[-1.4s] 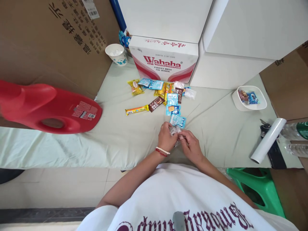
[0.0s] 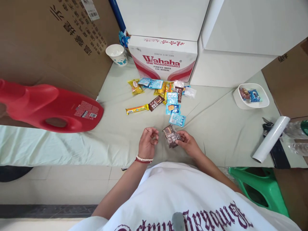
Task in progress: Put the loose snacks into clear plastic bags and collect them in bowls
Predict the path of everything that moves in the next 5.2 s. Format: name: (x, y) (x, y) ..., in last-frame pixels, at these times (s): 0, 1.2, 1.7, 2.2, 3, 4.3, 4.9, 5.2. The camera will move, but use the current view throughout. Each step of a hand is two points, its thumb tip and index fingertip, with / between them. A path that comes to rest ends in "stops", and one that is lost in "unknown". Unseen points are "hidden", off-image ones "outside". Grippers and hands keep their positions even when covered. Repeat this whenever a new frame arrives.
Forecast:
brown snacks wrapped in clear plastic: (171, 136) hidden (247, 99) stops
clear plastic bag: (190, 92) (190, 92) (190, 92) (190, 92) (189, 137) (175, 130) (175, 133) (175, 138)
left hand: (154, 129)/(157, 131) (147, 148)/(148, 146) (147, 148)/(148, 146) (146, 148)/(149, 146) (180, 127)/(179, 125) (163, 146)/(168, 149) (172, 154)/(177, 154) (171, 154)/(177, 151)

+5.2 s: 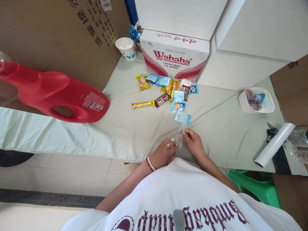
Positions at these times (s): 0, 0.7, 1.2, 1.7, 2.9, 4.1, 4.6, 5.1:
clear plastic bag: (180, 136) (182, 130) (182, 131) (179, 134) (171, 139) (174, 137) stops
brown chocolate snack packet: (185, 92) (185, 92) (185, 92) (185, 92) (185, 92) (185, 93) (197, 78) (162, 98)
left hand: (175, 151)/(181, 149) (184, 141)/(182, 137) (181, 134)/(179, 138) (177, 130)/(175, 134) (148, 126)/(149, 130) (163, 143)/(163, 129) (165, 144)/(163, 130) unknown
right hand: (182, 133)/(182, 136) (185, 135)/(184, 136) (186, 134)/(185, 136) (185, 134)/(185, 136) (193, 128)/(194, 131) (188, 93)/(190, 96) (195, 72)/(195, 72) (160, 100)/(158, 98)

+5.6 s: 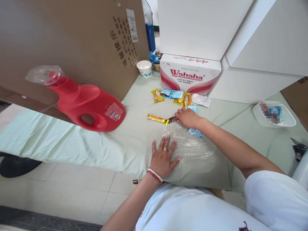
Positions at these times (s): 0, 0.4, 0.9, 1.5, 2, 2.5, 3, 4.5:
clear plastic bag: (189, 148) (189, 148) (189, 148) (189, 148) (189, 148) (189, 148) (189, 148) (182, 156)
brown chocolate snack packet: (174, 119) (183, 137) (209, 140) (181, 152) (184, 152) (186, 148) (175, 151) (182, 157)
brown chocolate snack packet: (173, 120) (184, 139) (209, 141) (181, 154) (182, 154) (186, 150) (176, 153) (182, 158)
left hand: (178, 157)/(176, 141) (180, 160)/(174, 141) (180, 160)/(170, 141) (181, 160)/(170, 141) (175, 161)/(169, 143) (169, 155)/(168, 141) (163, 157)/(162, 144) (158, 171)/(161, 165)
right hand: (177, 120)/(177, 116) (184, 138)/(186, 139) (206, 147)/(202, 139) (185, 159)/(183, 147) (186, 160)/(184, 147) (186, 157)/(186, 148) (179, 158)/(177, 147) (203, 167)/(202, 168)

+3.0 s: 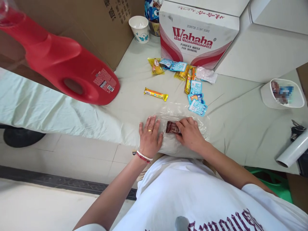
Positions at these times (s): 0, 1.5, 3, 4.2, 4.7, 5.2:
clear plastic bag: (182, 130) (180, 132) (178, 128) (180, 126) (189, 125) (190, 128)
brown chocolate snack packet: (174, 127) (180, 132) (174, 128) (181, 126) (189, 125) (191, 127)
brown chocolate snack packet: (174, 129) (180, 133) (174, 129) (180, 127) (189, 126) (191, 128)
left hand: (161, 132)/(160, 120) (156, 144)/(159, 139) (155, 123)/(155, 116) (179, 132)/(174, 130) (185, 134)/(189, 133) (185, 128)/(186, 118)
right hand: (177, 134)/(176, 124) (201, 142)/(199, 142) (184, 136)/(171, 134) (187, 134)/(180, 130) (189, 129)/(191, 119) (192, 131)/(189, 125)

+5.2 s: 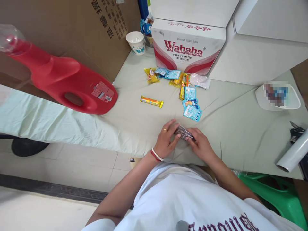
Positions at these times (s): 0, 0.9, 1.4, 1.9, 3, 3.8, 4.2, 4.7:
clear plastic bag: (184, 133) outside (300, 99) (292, 99) stops
brown chocolate snack packet: (184, 133) outside (300, 99) (291, 99) stops
brown chocolate snack packet: (184, 134) outside (300, 100) (291, 100) stops
clear plastic bag: (201, 81) (201, 81) (201, 81) (201, 81) (183, 128) (175, 133) (174, 133) (181, 136)
left hand: (179, 134)/(180, 125) (157, 137)/(154, 132) (159, 137)/(160, 134) (159, 137)/(160, 135) (181, 133)/(180, 133) (167, 131)/(168, 136) (176, 140)/(171, 132) (168, 134)/(167, 134)
right hand: (186, 137)/(183, 131) (306, 101)/outside unknown

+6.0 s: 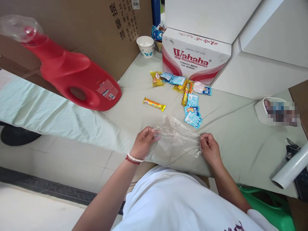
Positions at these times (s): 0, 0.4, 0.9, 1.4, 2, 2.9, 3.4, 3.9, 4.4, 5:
clear plastic bag: (176, 139) (170, 145) (170, 145) (176, 142) (187, 144) stops
long yellow snack bar: (154, 104) (154, 104) (154, 104) (154, 104) (154, 104) (154, 104) (154, 104) (153, 104) (176, 121) (177, 139)
long yellow snack bar: (185, 94) (185, 94) (185, 94) (185, 94) (185, 94) (186, 94) (184, 99) (151, 97) (174, 112) (176, 130)
left hand: (157, 130)/(155, 135) (144, 133)/(141, 139) (157, 130)/(155, 133) (147, 133)/(143, 129) (166, 142)/(166, 128) (169, 140)/(171, 129) (170, 141)/(171, 129) (170, 141)/(171, 129) (172, 145)/(169, 126) (169, 145)/(167, 128)
right hand: (200, 137)/(201, 140) (199, 141)/(200, 140) (180, 130)/(179, 132) (197, 124)/(197, 128) (210, 129)/(210, 122) (189, 88)/(194, 87) (183, 96)/(189, 94) (151, 102)/(154, 97) (175, 121)/(174, 115) (180, 142)/(175, 127)

